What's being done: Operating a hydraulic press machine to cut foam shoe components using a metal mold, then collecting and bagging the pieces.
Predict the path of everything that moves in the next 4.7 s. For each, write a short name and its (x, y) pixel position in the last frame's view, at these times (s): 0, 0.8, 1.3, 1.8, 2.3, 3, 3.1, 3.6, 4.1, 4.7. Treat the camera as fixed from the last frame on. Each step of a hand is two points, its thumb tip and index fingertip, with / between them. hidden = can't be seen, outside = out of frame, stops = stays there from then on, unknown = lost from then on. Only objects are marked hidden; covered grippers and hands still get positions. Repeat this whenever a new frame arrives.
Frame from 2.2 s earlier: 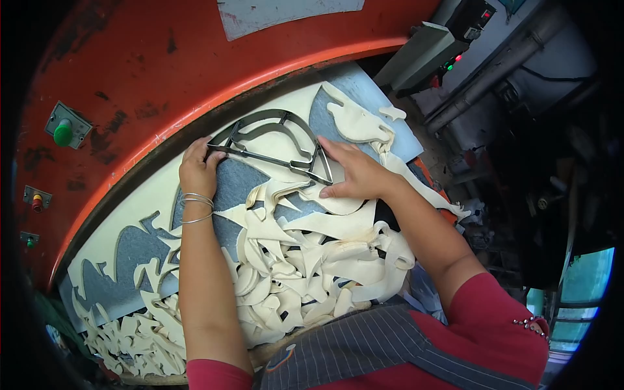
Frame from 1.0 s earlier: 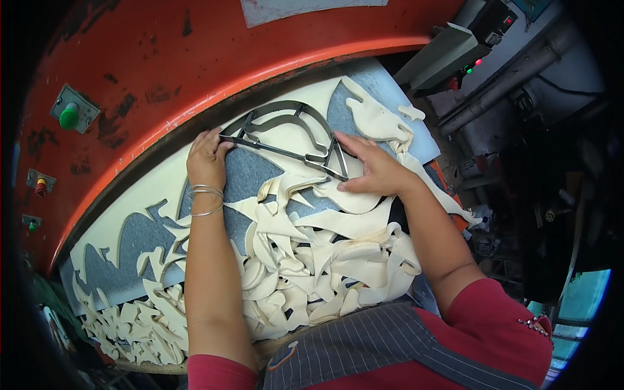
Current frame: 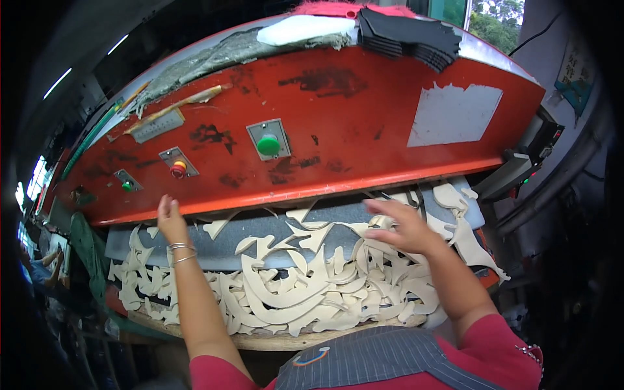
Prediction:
black metal cutting die: (408, 203) hidden hidden (389, 189) (382, 190) (384, 188) (385, 186) (419, 161) (447, 255) (402, 283)
large stack of curved cream foam pieces: hidden hidden hidden hidden hidden (390, 177) (390, 177) (418, 148) (429, 260) (386, 313)
sliding press table with foam sheet and scraps: (293, 258) (302, 268) (310, 261) (320, 245) stops
left hand: (174, 198)/(166, 193) (316, 336)/(315, 325) (350, 333)/(357, 319) (351, 242)/(344, 228) (336, 196)/(326, 180) (391, 223)/(392, 217) (391, 222)/(393, 216) (390, 224)/(391, 219) (421, 229)/(446, 251) (423, 328)/(413, 302)
right hand: (371, 235)/(369, 199) (350, 332)/(353, 316) (368, 323)/(366, 316) (380, 196)/(380, 169) (378, 193)/(376, 177) (407, 217)/(404, 199) (407, 216)/(404, 200) (448, 202)/(448, 186) (470, 245)/(468, 236) (395, 325)/(387, 275)

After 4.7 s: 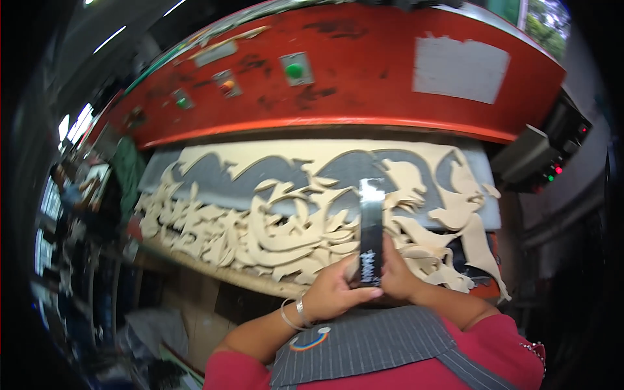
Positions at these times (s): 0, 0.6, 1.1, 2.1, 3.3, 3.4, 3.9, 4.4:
black metal cutting die: (371, 236) (442, 243) (386, 252) (390, 266) (279, 235) (281, 231) (295, 247) (295, 247)
large stack of curved cream foam pieces: (355, 270) (308, 271) (259, 218) (270, 254) (162, 354) (160, 354) (169, 353) (168, 339)
left hand: (377, 293)/(379, 262) (276, 256)/(299, 264) (266, 218)/(244, 216) (267, 252)/(245, 241) (156, 352)/(146, 350) (156, 354)/(146, 352) (152, 352)/(149, 344) (148, 338)/(151, 330)
right hand: (356, 283)/(365, 230) (449, 252)/(434, 237) (397, 268)/(403, 243) (402, 281)/(408, 251) (290, 246)/(304, 231) (292, 243)/(310, 225) (238, 274)/(248, 256) (242, 209)/(228, 212)

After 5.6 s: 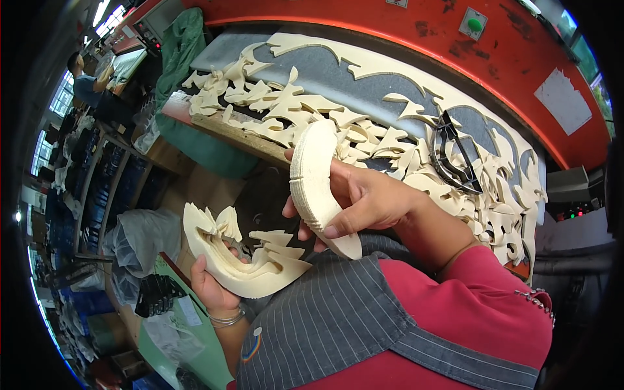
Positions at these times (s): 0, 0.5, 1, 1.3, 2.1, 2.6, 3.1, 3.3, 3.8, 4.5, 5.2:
black metal cutting die: (454, 154) (454, 154) (454, 154) (454, 154) (454, 154) (454, 154) (454, 154) (454, 154) (454, 154) (455, 145) (180, 249)
large stack of curved cream foam pieces: (237, 267) (236, 261) (240, 256) (237, 256) (239, 245) (272, 235) (277, 230) (276, 216) (309, 161) (305, 275) (261, 343)
small stack of curved cream foam pieces: (314, 188) (317, 174) (285, 213) (270, 230) (273, 220) (298, 232) (301, 186) (310, 169) hidden hidden hidden
left hand: (199, 257)/(215, 236) (196, 253)/(213, 231) (211, 239)/(221, 219) (206, 239)/(228, 221) (205, 235)/(221, 213) (251, 232)/(241, 210) (259, 219)/(268, 203) (257, 216)/(265, 201) (290, 188)/(303, 177) (310, 295)/(306, 279) (266, 350)/(266, 340)
right hand: (330, 235)/(291, 167) (328, 220)/(287, 153) (300, 263)/(276, 190) (295, 293)/(260, 221) (287, 280)/(261, 214) (287, 227)/(268, 212) (283, 227)/(285, 219) (292, 200)/(288, 201) (318, 210)/(315, 196) (455, 170)/(463, 123) (195, 269)/(172, 243)

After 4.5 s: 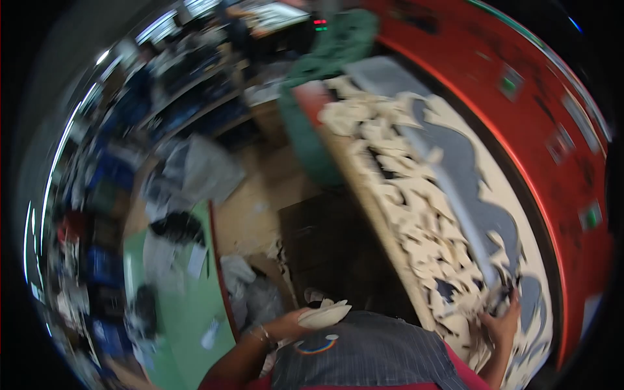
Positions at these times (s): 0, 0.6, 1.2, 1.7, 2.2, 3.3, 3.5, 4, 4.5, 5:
black metal cutting die: (499, 300) (237, 215) (175, 229) (174, 229) (174, 220) stops
large stack of curved cream foam pieces: (325, 314) (239, 326) (262, 333) (253, 315) (259, 320) (210, 297) (208, 280) (206, 211) (212, 148) (231, 106)
left hand: (317, 332)/(322, 316) (239, 334)/(244, 326) (265, 347)/(269, 341) (256, 326)/(261, 321) (261, 328)/(266, 325) (207, 316)/(207, 303) (204, 299)/(206, 284) (200, 220)/(199, 220) (208, 156)/(209, 158) (218, 118)/(225, 100)
right hand: (484, 320)/(518, 289) (241, 244)/(236, 206) (174, 238)/(164, 219) (174, 236)/(161, 223) (196, 259)/(199, 258) (221, 305)/(214, 307) (215, 285)/(209, 284) (214, 179)/(211, 186) (222, 138)/(223, 136) (248, 63)/(230, 70)

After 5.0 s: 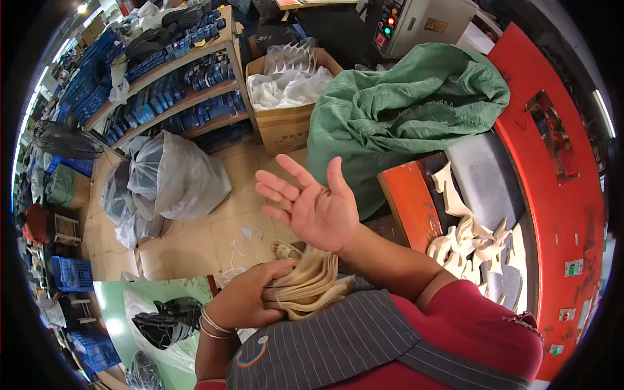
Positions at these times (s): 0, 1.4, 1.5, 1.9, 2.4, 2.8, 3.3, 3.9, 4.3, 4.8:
large stack of curved cream foam pieces: (307, 283) (234, 109) (237, 105) (260, 106) (266, 107) (268, 120) (268, 101) (263, 105) (254, 116) (268, 118)
translucent white plastic bag: hidden hidden hidden hidden hidden (313, 96) (280, 70) (246, 112) (307, 65) (311, 75)
large white plastic bag with red print: (288, 90) (288, 90) (288, 90) (277, 68) (300, 79) (280, 72) (247, 32) (247, 32) (247, 32) (274, 79)
left hand: (284, 308)/(285, 258) (227, 114)/(227, 90) (232, 110)/(232, 89) (253, 107)/(254, 105) (260, 108)/(259, 109) (264, 117)/(259, 126) (263, 101)/(259, 106) (257, 111)/(252, 109) (252, 122)/(247, 120) (265, 121)/(260, 119)
right hand: (338, 156)/(280, 156) (223, 71)/(198, 85) (226, 70)/(203, 84) (274, 91)/(275, 85) (334, 92)/(337, 93) (315, 83)/(318, 85) (278, 48)/(278, 50) (248, 84)/(245, 88) (313, 40)/(313, 38) (277, 107)/(274, 110)

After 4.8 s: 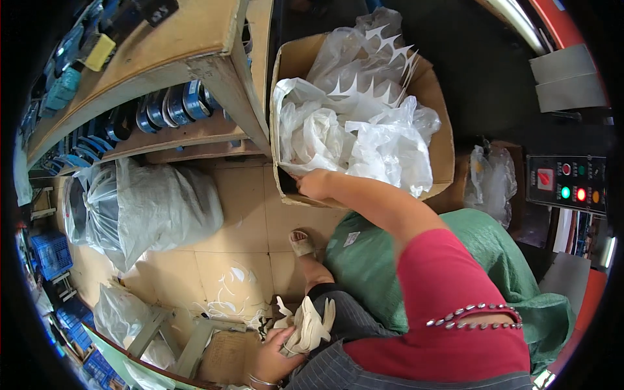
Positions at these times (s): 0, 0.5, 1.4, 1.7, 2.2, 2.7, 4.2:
large stack of curved cream foam pieces: (305, 326) (305, 314) (310, 309) (325, 336) (306, 379) outside outside
translucent white plastic bag: (392, 148) (426, 124) (399, 146) (399, 146) (399, 146) (399, 146) hidden
clear plastic bag: hidden (311, 181) (307, 187) (301, 244) (268, 339) (259, 324) outside
large white plastic bag with red print: (320, 136) (350, 129) (351, 145) (351, 145) (351, 145) (351, 145) hidden
left hand: (305, 353)/(292, 328) (307, 339)/(293, 315) (310, 339)/(300, 315) (318, 361)/(308, 335) outside/(301, 379) outside outside
right hand: (310, 196)/(304, 194) (391, 142)/(395, 133) (324, 184)/(321, 188) (302, 294)/(300, 298) (290, 335)/(272, 308) (270, 256)/(264, 252) outside

